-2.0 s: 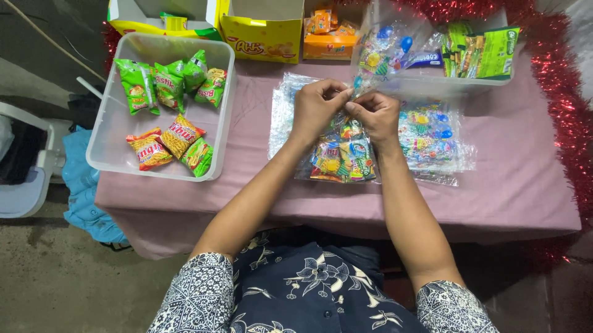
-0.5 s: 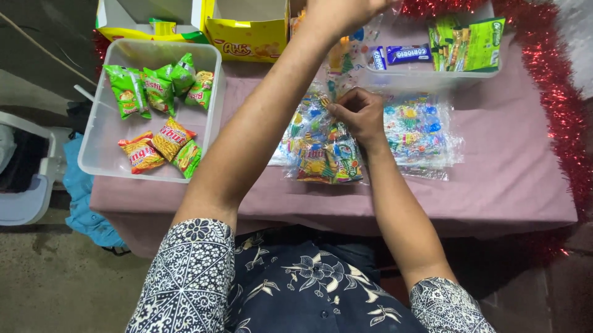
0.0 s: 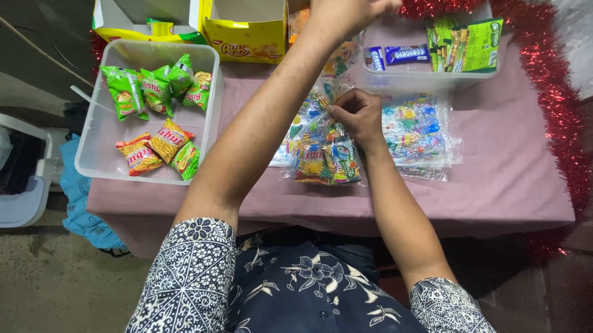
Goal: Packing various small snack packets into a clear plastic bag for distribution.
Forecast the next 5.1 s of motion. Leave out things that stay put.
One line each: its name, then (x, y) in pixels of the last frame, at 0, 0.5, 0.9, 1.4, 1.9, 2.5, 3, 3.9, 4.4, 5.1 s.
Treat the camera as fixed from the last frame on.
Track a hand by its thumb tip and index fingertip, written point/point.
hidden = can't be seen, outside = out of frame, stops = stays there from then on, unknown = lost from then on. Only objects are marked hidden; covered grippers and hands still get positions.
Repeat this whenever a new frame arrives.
right hand: (324, 107)/(334, 106) (335, 98)/(343, 102) (335, 99)/(344, 103) (336, 99)/(346, 103) (336, 98)/(345, 103) (336, 99)/(346, 103) (337, 98)/(346, 102) (339, 97)/(347, 100) (335, 99)/(344, 100) (330, 101)/(340, 102)

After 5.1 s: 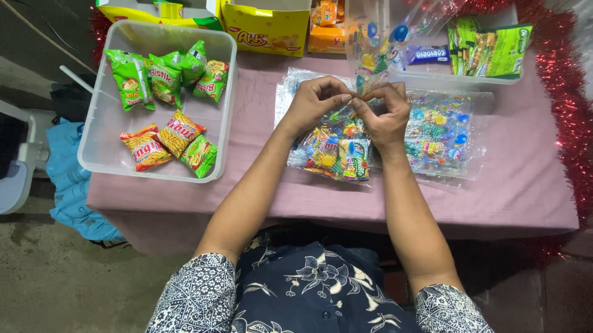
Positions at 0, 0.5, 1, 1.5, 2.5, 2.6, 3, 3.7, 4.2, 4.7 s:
left hand: (355, 98)/(352, 92) (353, 96)/(349, 94) (357, 101)/(358, 96) (357, 100)/(364, 99) (354, 98)/(358, 96) (354, 98)/(357, 96) (357, 96)/(358, 92) (355, 92)/(360, 89) (354, 97)/(358, 95) (351, 100)/(351, 99)
right hand: (353, 99)/(363, 101) (351, 96)/(365, 99) (352, 93)/(360, 97) (355, 93)/(362, 94) (358, 93)/(363, 90) (358, 93)/(361, 90) (357, 92)/(357, 89) (365, 91)/(367, 90) (367, 89)/(369, 93) (371, 88)/(372, 90)

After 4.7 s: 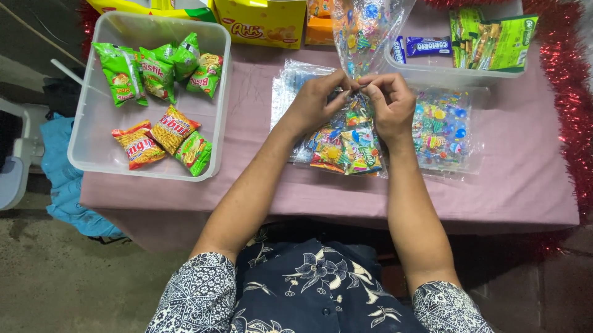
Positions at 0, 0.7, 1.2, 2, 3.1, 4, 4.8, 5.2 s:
clear printed gift bag of snacks: (352, 125) (351, 126) (349, 127) (349, 127) (345, 127) (339, 128) (341, 127) (344, 124)
left hand: (350, 95)/(349, 94) (350, 91)/(348, 88) (354, 95)/(353, 91) (351, 93)/(346, 90) (355, 91)/(352, 88) (351, 83)/(349, 86) (352, 83)/(346, 84) (344, 81)/(337, 86)
right hand: (370, 82)/(371, 84) (370, 82)/(373, 85) (363, 87)/(367, 83) (365, 85)/(368, 85) (361, 84)/(364, 82) (338, 104)/(356, 98) (358, 91)/(360, 92) (367, 87)/(368, 89)

